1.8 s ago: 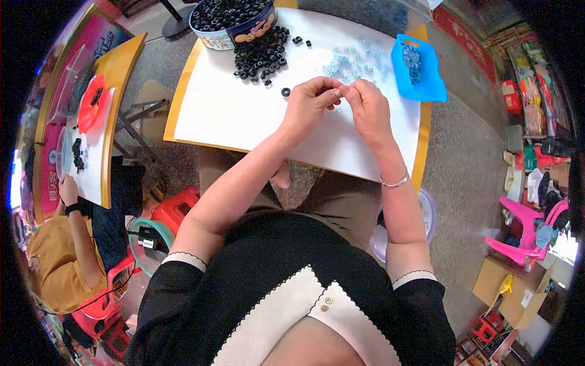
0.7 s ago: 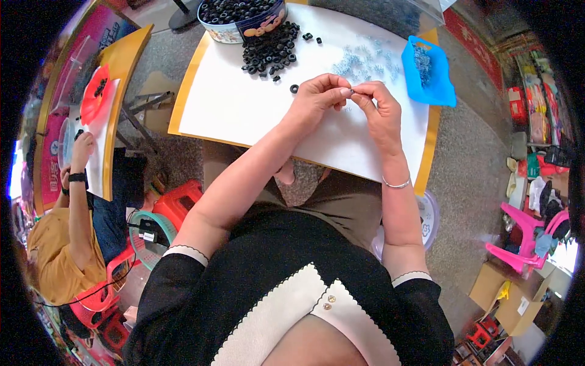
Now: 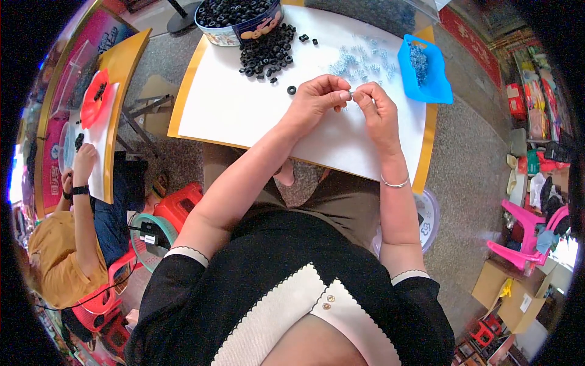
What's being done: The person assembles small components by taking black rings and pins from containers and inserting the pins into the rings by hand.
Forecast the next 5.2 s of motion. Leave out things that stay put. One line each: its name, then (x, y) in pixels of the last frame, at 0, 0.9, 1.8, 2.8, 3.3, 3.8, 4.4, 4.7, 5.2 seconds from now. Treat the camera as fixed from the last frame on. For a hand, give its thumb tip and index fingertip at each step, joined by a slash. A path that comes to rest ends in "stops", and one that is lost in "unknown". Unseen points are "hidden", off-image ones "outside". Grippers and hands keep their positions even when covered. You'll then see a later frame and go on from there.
small pin with translucent blue gear: (351, 94) (345, 88) (354, 103) (353, 96) (349, 96) (350, 104) (350, 113) (351, 122) (352, 130)
left hand: (347, 94)/(347, 89) (340, 83)/(342, 81) (349, 102)/(351, 97) (348, 95)/(350, 92) (344, 92)/(345, 90) (343, 105)/(344, 95) (344, 115)/(346, 109) (345, 121)/(346, 117) (347, 126)/(348, 124)
right hand: (357, 94)/(357, 96) (402, 110)/(403, 109) (367, 100)/(365, 109) (377, 127)/(380, 122) (390, 128)/(391, 125) (352, 102)/(345, 113) (352, 118)/(355, 116) (358, 120)/(355, 126) (357, 128)/(358, 132)

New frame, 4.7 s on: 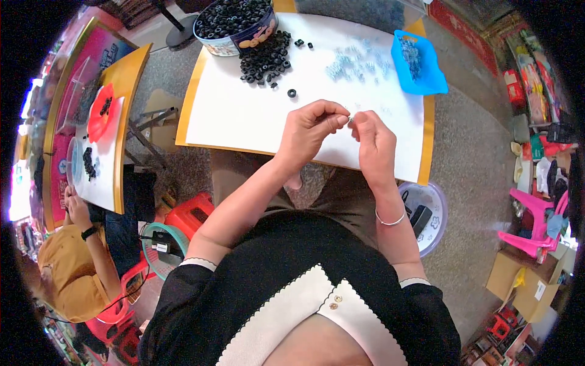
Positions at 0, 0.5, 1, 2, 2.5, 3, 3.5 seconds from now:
small pin with translucent blue gear: (350, 119) (351, 126) (353, 133) (355, 140) (344, 126) (341, 123) (352, 133)
left hand: (344, 118)/(345, 115) (347, 122)/(348, 121) (348, 130)/(348, 128) (351, 140)/(352, 140) (342, 128)/(341, 122) (336, 124)/(338, 116) (345, 131)/(344, 123)
right hand: (357, 116)/(354, 123) (356, 123)/(357, 127) (353, 137)/(359, 134) (361, 138)/(363, 142) (375, 135)/(375, 131) (379, 140)/(382, 129) (372, 140)/(371, 140)

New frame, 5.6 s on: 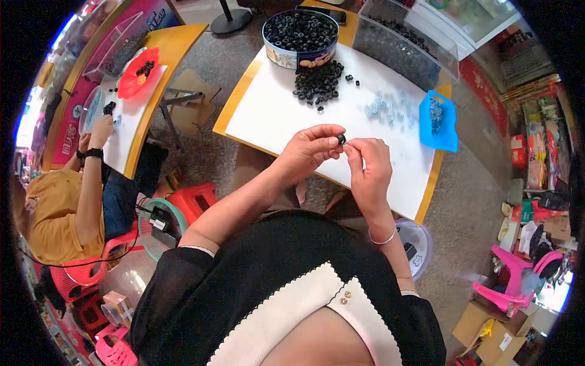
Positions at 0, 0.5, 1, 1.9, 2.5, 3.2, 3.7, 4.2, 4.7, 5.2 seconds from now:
black ring: (341, 139) (339, 151) (310, 122) (339, 123) (336, 131) (331, 133) (331, 130) hidden hidden hidden
black ring: (320, 108) (320, 108) (321, 109) (341, 121) (339, 131) (333, 133) (335, 130) hidden hidden hidden
black ring: hidden hidden hidden hidden hidden hidden hidden hidden (337, 95) (331, 118)
left hand: (333, 139)/(341, 131) (332, 150)/(342, 144) (304, 122)/(313, 117) (334, 123)/(339, 119) (333, 131)/(339, 125) (329, 132)/(333, 114) (328, 128)/(333, 112) (333, 122)/(341, 116) (332, 122)/(340, 117) (325, 116)/(331, 110)
right hand: (350, 148)/(352, 145) (345, 152)/(348, 153) (327, 111)/(327, 104) (349, 128)/(348, 123) (343, 138)/(344, 128) (332, 140)/(328, 126) (335, 135)/(331, 121) (408, 22)/(409, 13) (340, 98)/(341, 95) (333, 122)/(332, 109)

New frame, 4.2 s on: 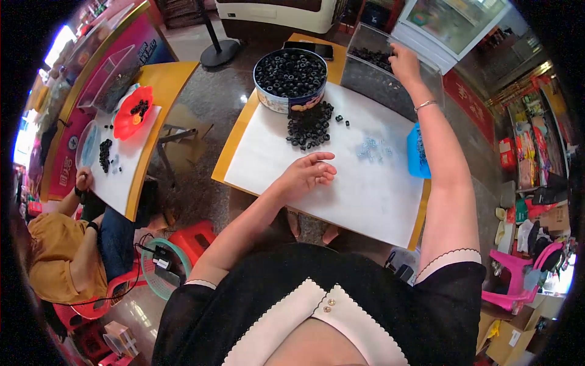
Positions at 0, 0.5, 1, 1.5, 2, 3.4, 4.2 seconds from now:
black ring: hidden (323, 136) (320, 162) (312, 159) stops
black ring: (347, 123) (347, 123) (347, 123) (347, 123) (347, 123) (343, 119) (326, 158)
left hand: (322, 165)/(329, 157) (321, 165)/(328, 158) (314, 159)/(319, 153) stops
right hand: (387, 52)/(387, 42) (326, 139)/(327, 135) (322, 167)/(321, 155) (403, 192)/(404, 188) (379, 203)/(382, 200) (345, 120)/(347, 119) (329, 161)/(328, 153)

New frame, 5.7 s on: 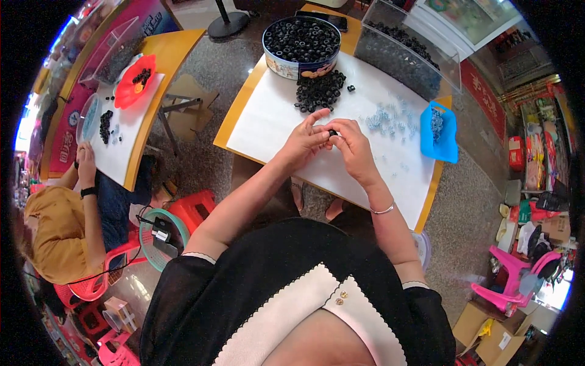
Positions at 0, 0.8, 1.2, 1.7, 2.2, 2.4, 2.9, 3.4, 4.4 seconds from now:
black ring: (331, 134) (345, 107) hidden hidden hidden hidden hidden hidden hidden
black ring: (335, 134) (348, 106) hidden hidden hidden hidden hidden hidden hidden
black ring: hidden hidden hidden hidden hidden (343, 100) (334, 128) (336, 134) (329, 127)
left hand: (328, 132)/(327, 112) (327, 131)/(329, 115) (329, 129)/(337, 122) (329, 130)/(338, 123) (330, 129)/(337, 122) (327, 128)/(334, 121) (329, 130)/(332, 124) (331, 136)/(334, 128) (323, 127)/(327, 121)
right hand: (334, 138)/(328, 129) (353, 110)/(346, 101) (401, 26)/(404, 16) (340, 95)/(341, 93) (338, 95)/(342, 94) (346, 105)/(346, 100) (337, 135)/(338, 125) (337, 142)/(338, 128) (366, 119)/(365, 115)

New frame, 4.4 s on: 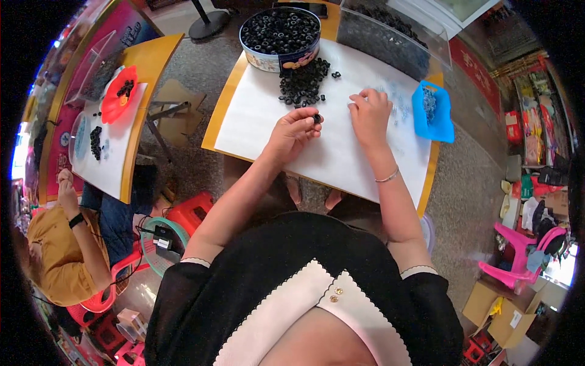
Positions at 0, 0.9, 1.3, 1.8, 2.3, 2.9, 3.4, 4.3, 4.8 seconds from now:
black ring: (317, 118) (319, 120) (321, 118) (320, 116) (318, 117) (324, 123) (324, 127) (322, 129) (319, 123)
black ring: (323, 97) (323, 97) (323, 97) (322, 98) (321, 116) (326, 123) (327, 127) (324, 129) (322, 123)
left hand: (310, 118)/(314, 112) (314, 121)/(318, 113) (314, 119)/(318, 113) (312, 117)/(315, 110) (313, 119)/(316, 111) (319, 125)/(320, 112) (320, 126)/(322, 108) (319, 127)/(324, 112) (313, 121)/(318, 108)
right hand: (354, 106)/(353, 101) (326, 122)/(327, 117) (333, 107)/(333, 104) (328, 99)/(327, 95) (326, 120)/(327, 115) (329, 128)/(328, 120) (322, 134)/(318, 123) (321, 136)/(318, 125) (324, 129)/(319, 115)

